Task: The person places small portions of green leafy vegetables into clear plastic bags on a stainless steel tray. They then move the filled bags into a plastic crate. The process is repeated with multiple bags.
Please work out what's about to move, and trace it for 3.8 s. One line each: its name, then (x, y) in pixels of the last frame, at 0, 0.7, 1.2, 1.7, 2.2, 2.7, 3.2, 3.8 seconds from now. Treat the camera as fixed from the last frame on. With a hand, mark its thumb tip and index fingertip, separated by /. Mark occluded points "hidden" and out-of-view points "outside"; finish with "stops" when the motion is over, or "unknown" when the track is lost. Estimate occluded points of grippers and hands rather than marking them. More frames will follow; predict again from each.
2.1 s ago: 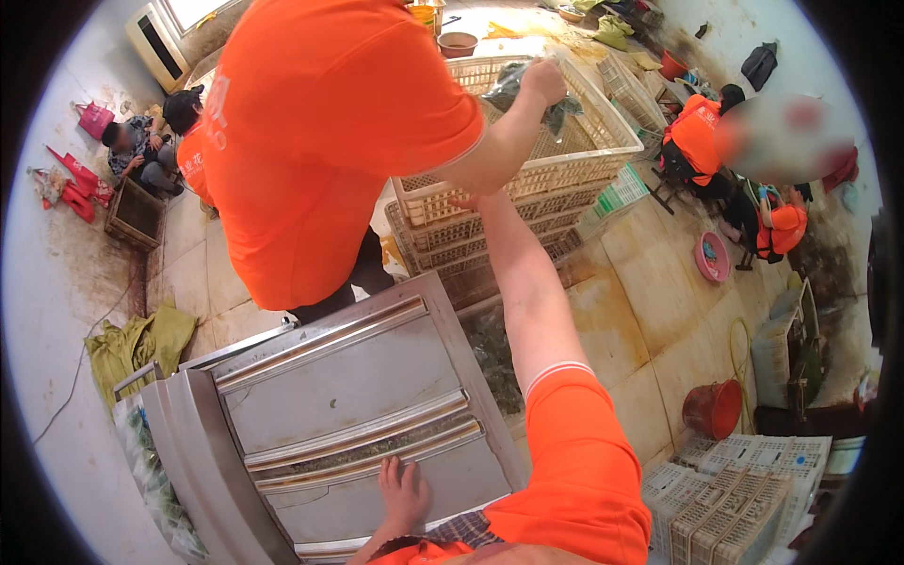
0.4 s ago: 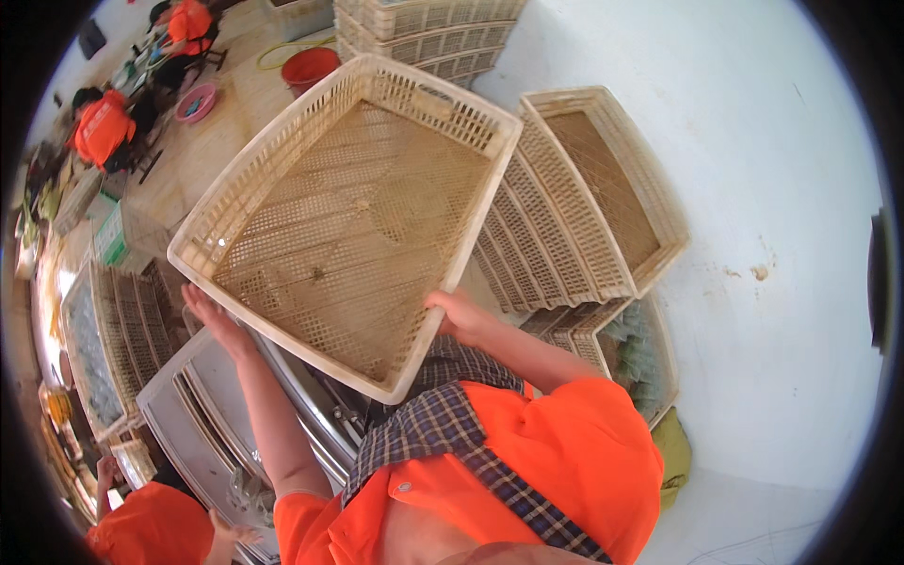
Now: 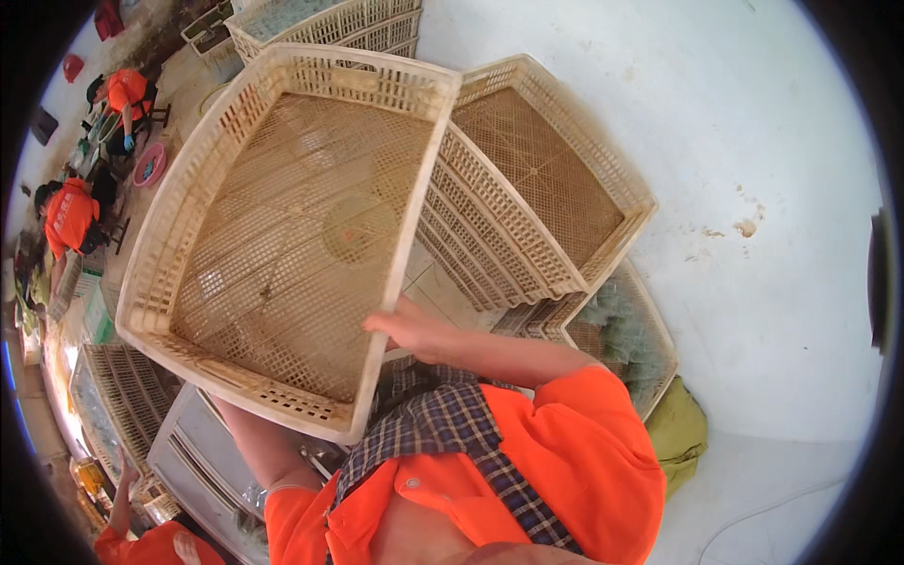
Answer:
beige plastic crate: (294, 237) (508, 143) (536, 177) (498, 214) (362, 204) (362, 204) (362, 204) hidden
clear bag of greens: hidden hidden hidden hidden hidden (219, 518) (213, 507) (264, 545)
left hand: (190, 315)/(193, 290) (356, 294)/(331, 261) (469, 371)/(508, 344) (506, 296)/(485, 221) (431, 285)/(428, 253) (263, 463)/(261, 459) (229, 498)/(232, 497) (286, 543)/(281, 541)
right hand: (368, 316)/(364, 303) (607, 208)/(601, 211) (630, 293)/(660, 286) (644, 265)/(664, 254) (557, 287)/(558, 284) (304, 278)/(304, 275) (198, 480)/(199, 474) (260, 525)/(253, 521)

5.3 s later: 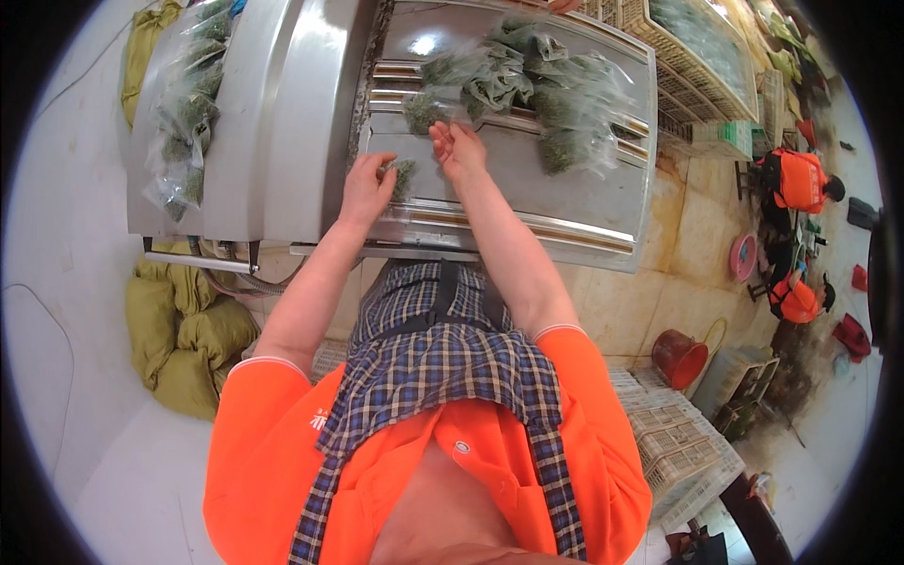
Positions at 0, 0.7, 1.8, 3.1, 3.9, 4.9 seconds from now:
clear bag of greens: (398, 179) (382, 188) stops
clear bag of greens: (422, 113) (466, 163) (454, 190) (454, 190) (454, 190) (437, 200)
clear bag of greens: hidden (475, 103) (474, 112) (498, 187) (488, 192) (489, 199)
left hand: (392, 170)/(392, 157) (428, 177)/(432, 167) (445, 127)/(448, 131) (471, 194)/(473, 178) (461, 197)/(461, 182) (437, 180)/(448, 165)
right hand: (451, 123)/(450, 120) (476, 193)/(481, 184) (483, 129)/(490, 124) (520, 204)/(527, 197) (506, 210)/(511, 203) (510, 212)/(506, 190)

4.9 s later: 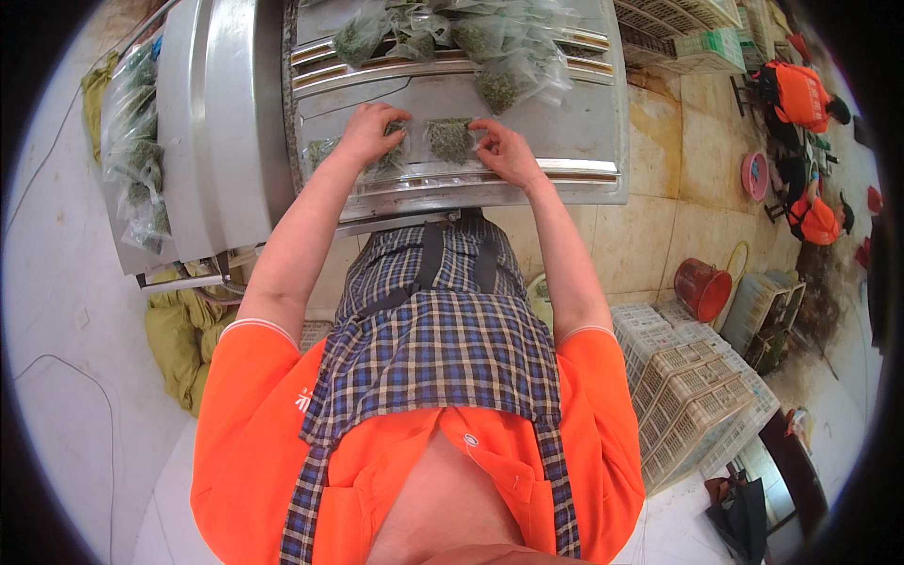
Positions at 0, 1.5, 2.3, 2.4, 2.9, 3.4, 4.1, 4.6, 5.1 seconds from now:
clear bag of greens: (497, 90) (490, 128) (492, 139) (498, 139) (494, 143) stops
clear bag of greens: hidden (512, 74) (512, 74) (512, 74) (509, 109) (563, 116) (574, 142) stops
clear bag of greens: hidden hidden hidden hidden (522, 54) (522, 54) (522, 54) (491, 55) (511, 84)
left hand: (397, 133)/(405, 116) (466, 115)/(466, 119) (464, 145)/(470, 116) (477, 136)/(478, 119) (491, 121)/(489, 125) (542, 133)/(539, 116) (504, 77)/(506, 81) (469, 57)/(474, 61) (495, 89)/(491, 87)
right hand: (482, 151)/(473, 128) (513, 144)/(509, 135) (531, 135)/(537, 131) (540, 114)/(546, 114) (556, 118)/(546, 123) (588, 139)/(594, 134) (561, 64)/(554, 64) (519, 54)/(515, 59) (525, 94)/(520, 101)

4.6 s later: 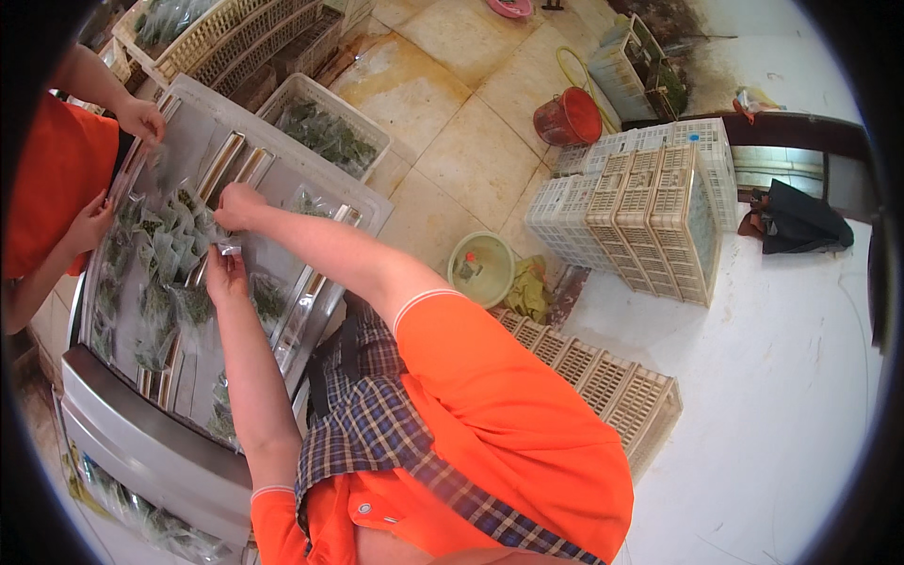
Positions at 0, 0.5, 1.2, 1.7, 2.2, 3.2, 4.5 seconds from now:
clear bag of greens: (212, 233) (237, 239) (245, 244) (278, 252) (286, 252) (316, 244) (316, 244)
clear bag of greens: hidden hidden hidden hidden (196, 216) (196, 216) (275, 227)
left hand: (208, 247)/(214, 243) (235, 255)/(234, 253) (239, 269)/(239, 265) (282, 286)/(264, 273) (284, 290)/(266, 280) (217, 267)/(210, 262) (230, 243)/(226, 225)
right hand: (220, 213)/(225, 215) (253, 230)/(257, 238) (260, 228)/(257, 227) (311, 247)/(307, 237) (316, 248)/(314, 244) (257, 231)/(257, 230) (276, 188)/(283, 188)

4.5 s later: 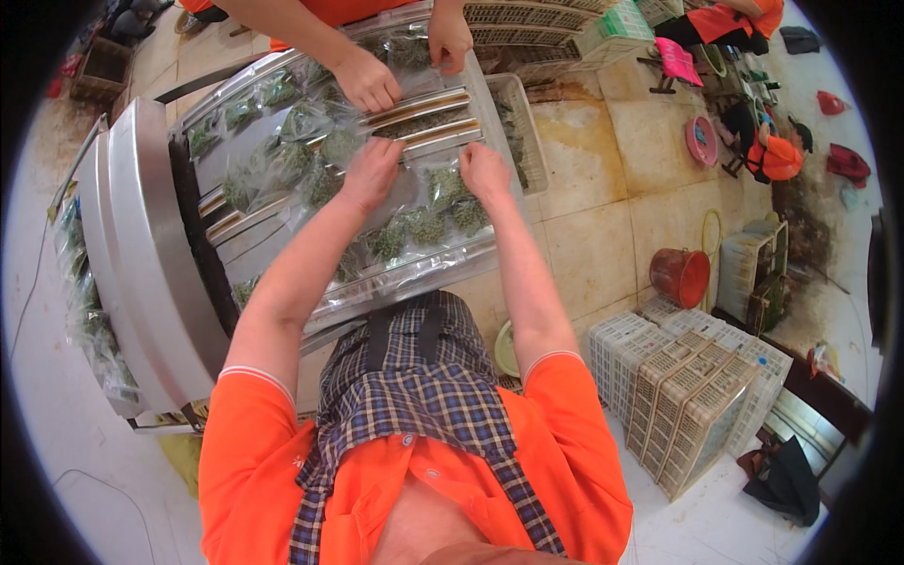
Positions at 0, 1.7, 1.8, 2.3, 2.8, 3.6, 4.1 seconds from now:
clear bag of greens: (444, 185) (463, 163) stops
clear bag of greens: (340, 147) (397, 213) (411, 216) (410, 182) stops
clear bag of greens: (321, 185) (321, 185) (321, 185) (321, 185) (309, 211) (340, 225) (353, 205)
left hand: (393, 161)/(404, 145) (357, 201)/(356, 191) (364, 207)/(365, 202) (323, 217)/(330, 215) (325, 217)/(322, 216) (310, 224)/(310, 218) (313, 204)/(310, 203)
right hand: (464, 155)/(468, 159) (414, 181)/(418, 180) (420, 180)/(425, 181) (430, 151)/(436, 150) (306, 182)/(303, 176) (369, 197)/(370, 195) (384, 175)/(391, 177)

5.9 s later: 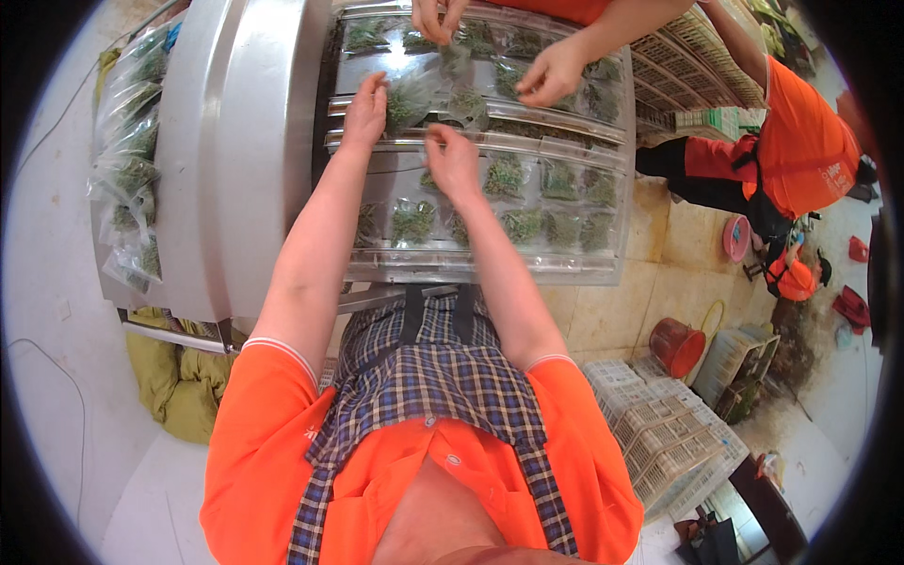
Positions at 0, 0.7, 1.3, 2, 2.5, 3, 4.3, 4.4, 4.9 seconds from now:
clear bag of greens: (431, 179) (431, 179) (431, 179) (431, 179) (431, 179) (431, 179) (431, 179) (431, 179) (453, 171)
clear bag of greens: (404, 102) (385, 143) (395, 171) (379, 182) (354, 175) stops
clear bag of greens: hidden hidden (145, 256) (145, 256) (143, 245) (180, 201) (401, 169) (402, 169) (393, 172)
left hand: (380, 88)/(382, 80) (367, 135)/(363, 120) (364, 159)/(366, 153) (348, 178)/(342, 165) (169, 236)/(157, 238) (165, 240)/(162, 236) (373, 158)/(371, 152) (375, 153)/(372, 147) (436, 196)/(449, 175)
right hand: (432, 140)/(434, 132) (408, 142)/(410, 140) (416, 161)/(415, 160) (398, 154)/(403, 163) (393, 154)/(399, 157) (381, 193)/(379, 186) (426, 155)/(430, 162) (425, 154)/(427, 163) (525, 173)/(534, 169)

